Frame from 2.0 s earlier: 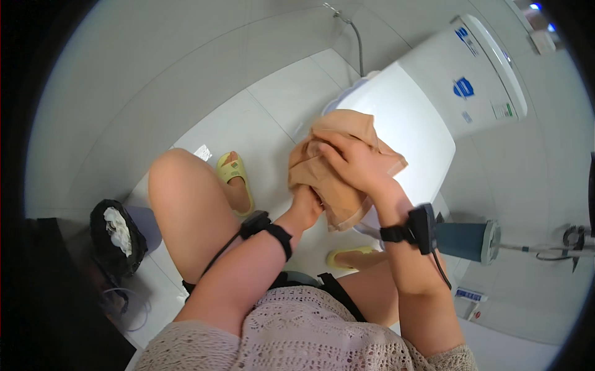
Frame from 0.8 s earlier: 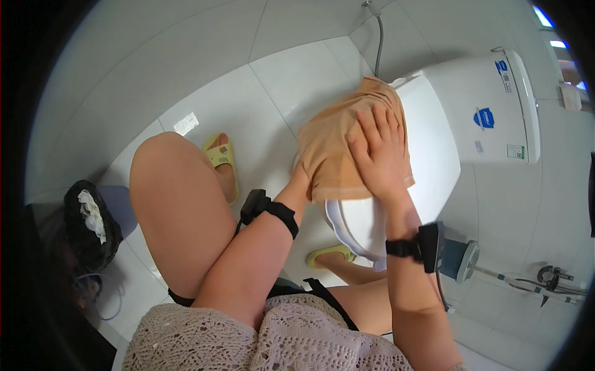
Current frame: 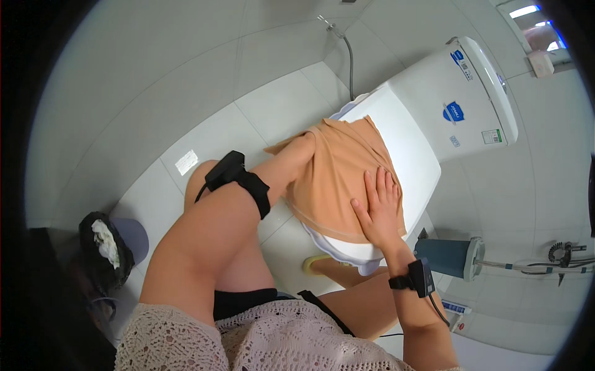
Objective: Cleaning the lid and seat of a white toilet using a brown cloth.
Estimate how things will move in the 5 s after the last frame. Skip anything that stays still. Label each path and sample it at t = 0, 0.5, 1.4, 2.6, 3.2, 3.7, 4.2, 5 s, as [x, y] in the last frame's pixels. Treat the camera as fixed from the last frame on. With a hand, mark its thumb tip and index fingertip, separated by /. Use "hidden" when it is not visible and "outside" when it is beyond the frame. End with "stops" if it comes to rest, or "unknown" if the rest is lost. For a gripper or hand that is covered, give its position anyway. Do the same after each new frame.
brown cloth: [344, 178] [355, 137] [360, 119] [339, 197] [328, 174] [325, 171] [335, 175] [353, 186]
left hand: [310, 131]/[316, 140] [328, 116]/[335, 126] [341, 117]/[344, 128] [317, 220]/[335, 217] [300, 186]/[323, 182] [294, 182]/[314, 177] [293, 169]/[313, 167] [358, 191]/[363, 162]

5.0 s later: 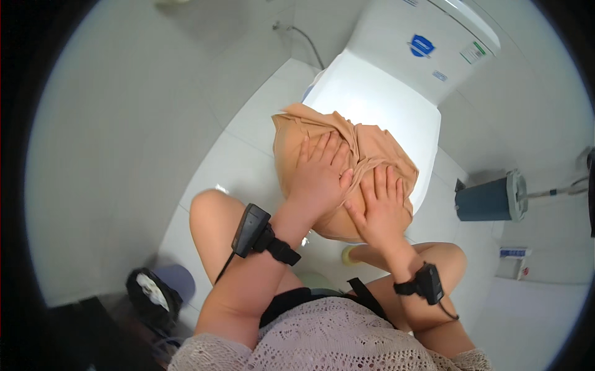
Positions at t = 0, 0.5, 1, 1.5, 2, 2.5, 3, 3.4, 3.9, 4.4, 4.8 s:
brown cloth: [342, 169] [361, 140] [359, 113] [381, 144] [347, 194] [328, 172] [352, 127] [350, 103] [335, 102] [332, 163] [362, 176]
left hand: [349, 172]/[342, 141] [331, 141]/[319, 121] [334, 150]/[323, 124] [350, 179]/[351, 151] [303, 237]/[314, 206] [281, 197]/[293, 173] [305, 154]/[303, 127] [309, 139]/[302, 118] [299, 122]/[292, 106] [304, 151]/[302, 135] [366, 217]/[373, 185]
right hand: [347, 203]/[363, 175] [371, 137]/[389, 121] [366, 105]/[381, 90] [395, 143]/[411, 132] [321, 231]/[341, 203] [294, 210]/[318, 174] [334, 144]/[349, 119] [332, 106]/[348, 85] [297, 113]/[305, 95] [307, 210]/[312, 174] [382, 199]/[407, 173]

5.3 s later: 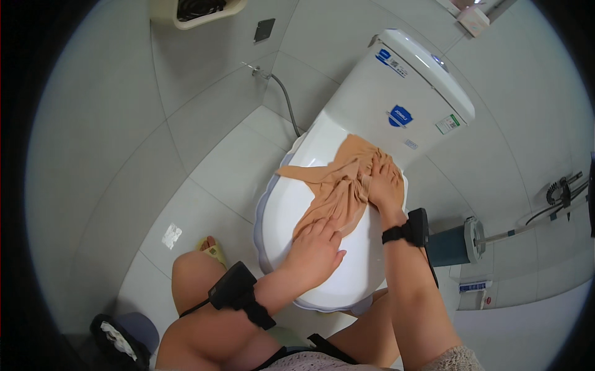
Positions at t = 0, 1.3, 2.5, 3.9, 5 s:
brown cloth: [344, 185] [333, 256] [350, 253] [356, 241] [322, 136]
left hand: [342, 253]/[337, 234] [319, 246]/[320, 240] [315, 236]/[317, 219] [308, 237]/[312, 224] [319, 252]/[324, 245]
right hand: [359, 170]/[379, 157] [361, 265]/[368, 241] [339, 289]/[351, 277] [337, 249]/[367, 230] [312, 131]/[319, 126]

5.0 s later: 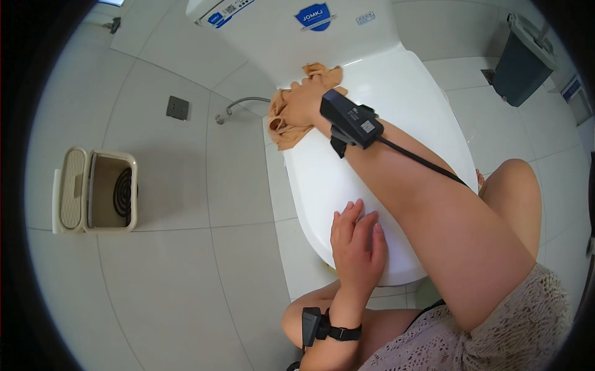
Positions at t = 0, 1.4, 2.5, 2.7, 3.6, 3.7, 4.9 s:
brown cloth: [299, 104] [394, 143] [391, 165] [387, 188] [415, 198] [414, 204] [398, 172]
left hand: [373, 227]/[374, 215] [356, 217]/[365, 214] [373, 210]/[366, 191] [370, 200]/[349, 180] [415, 220]/[408, 184] [415, 229]/[408, 192] [390, 196]/[377, 171]
right hand: [285, 114]/[289, 100] [374, 124]/[377, 88] [414, 148]/[428, 122] [397, 202]/[411, 173] [424, 223]/[426, 186] [423, 231]/[426, 193] [406, 180]/[412, 125]

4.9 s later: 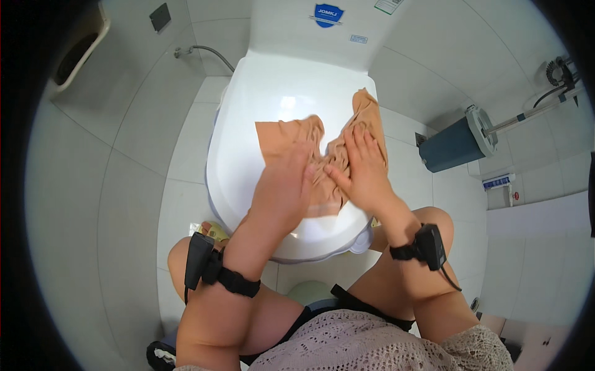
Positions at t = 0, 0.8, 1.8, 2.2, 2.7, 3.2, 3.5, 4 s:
brown cloth: [324, 158] [302, 167] [291, 179] [291, 162] [296, 188] [295, 162] [297, 136] [297, 148]
left hand: [314, 170]/[309, 147] [231, 149]/[225, 129] [282, 181]/[265, 154] [289, 179]/[277, 141] [277, 214]/[263, 173] [282, 153]/[269, 129] [297, 140]/[284, 115] [237, 149]/[225, 129]
right hand: [325, 169]/[348, 129] [347, 197]/[351, 165] [337, 163]/[339, 149] [331, 118]/[340, 93] [293, 232]/[293, 189] [315, 149]/[318, 117] [330, 105]/[335, 83] [256, 151]/[258, 116]

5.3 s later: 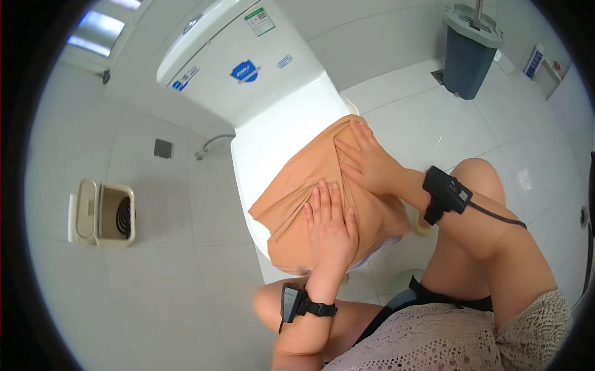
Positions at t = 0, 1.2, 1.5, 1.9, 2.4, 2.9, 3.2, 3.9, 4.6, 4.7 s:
brown cloth: [325, 195] [312, 164] [315, 182] [321, 202] [299, 180] [283, 152] [285, 149] [311, 204] [332, 181] [324, 173]
left hand: [350, 210]/[332, 186] [314, 197]/[294, 176] [310, 222]/[291, 198] [292, 240]/[278, 220] [264, 225]/[255, 212] [282, 203]/[273, 192] [271, 213]/[269, 206] [269, 234]/[273, 237] [334, 215]/[322, 198] [327, 210]/[313, 193]
right hand: [344, 166]/[337, 142] [324, 133]/[321, 111] [341, 172]/[337, 145] [304, 249]/[290, 224] [279, 191]/[266, 173] [276, 123]/[278, 103] [253, 151]/[247, 134] [286, 242]/[270, 227] [334, 156]/[324, 129] [322, 142]/[315, 115]

